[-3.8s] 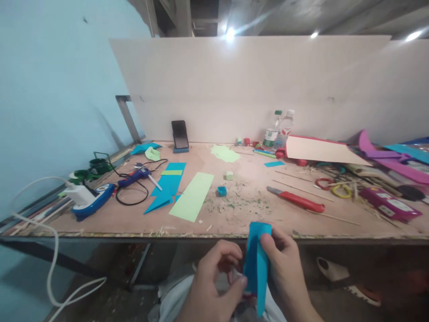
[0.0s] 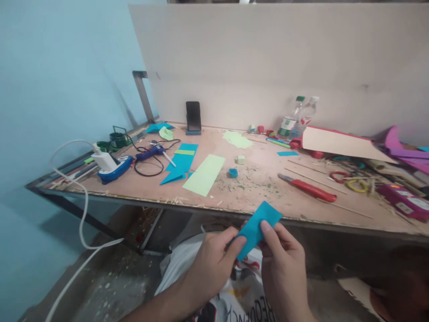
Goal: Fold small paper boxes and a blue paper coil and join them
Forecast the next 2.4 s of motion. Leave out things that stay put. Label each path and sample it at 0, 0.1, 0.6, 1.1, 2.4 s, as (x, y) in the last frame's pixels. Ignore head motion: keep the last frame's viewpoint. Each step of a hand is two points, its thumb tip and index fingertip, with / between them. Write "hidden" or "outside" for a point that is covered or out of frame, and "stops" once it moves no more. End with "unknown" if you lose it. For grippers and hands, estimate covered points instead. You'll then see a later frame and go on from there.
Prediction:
blue paper strip: (257, 228) (257, 228) (254, 226) (248, 229) (242, 236)
left hand: (244, 236)/(238, 257) (241, 233)/(237, 256) (238, 233)/(234, 255) (247, 234)/(242, 250) (255, 249)/(242, 269)
right hand: (260, 221)/(260, 236) (261, 220)/(259, 234) (259, 222)/(253, 228) (251, 226)/(246, 239) (250, 228)/(232, 236)

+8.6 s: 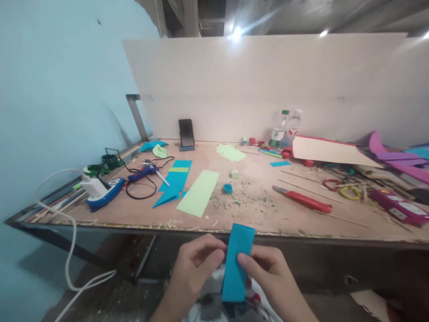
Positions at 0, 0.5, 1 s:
blue paper strip: (237, 262) (227, 256) (242, 259)
left hand: (224, 251)/(227, 261) (238, 260)/(231, 263) (249, 286)/(233, 265)
right hand: (235, 252)/(237, 278) (232, 259)/(229, 250) (242, 262)/(237, 236)

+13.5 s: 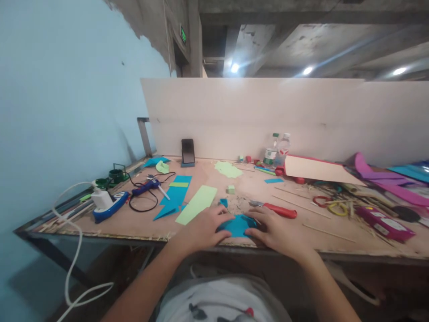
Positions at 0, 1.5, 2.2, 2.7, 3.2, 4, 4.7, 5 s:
blue paper strip: (237, 226) (244, 219) (240, 224) (244, 216) (247, 211) (240, 212) (243, 214) (240, 216)
blue paper strip: hidden hidden (223, 203) (219, 193) (201, 183) (193, 197) stops
left hand: (230, 233)/(236, 219) (236, 230)/(242, 211) (225, 211)/(228, 214) (214, 196)/(212, 203) (195, 184)/(195, 190) (231, 221)/(228, 215) (229, 218)/(230, 217) (229, 218)/(234, 203)
right hand: (246, 228)/(241, 216) (242, 213)/(249, 221) (241, 228)/(253, 226) (252, 208)/(259, 215) (253, 204)/(260, 213) (249, 206)/(250, 212) (242, 218)/(241, 216) (245, 215)/(247, 229)

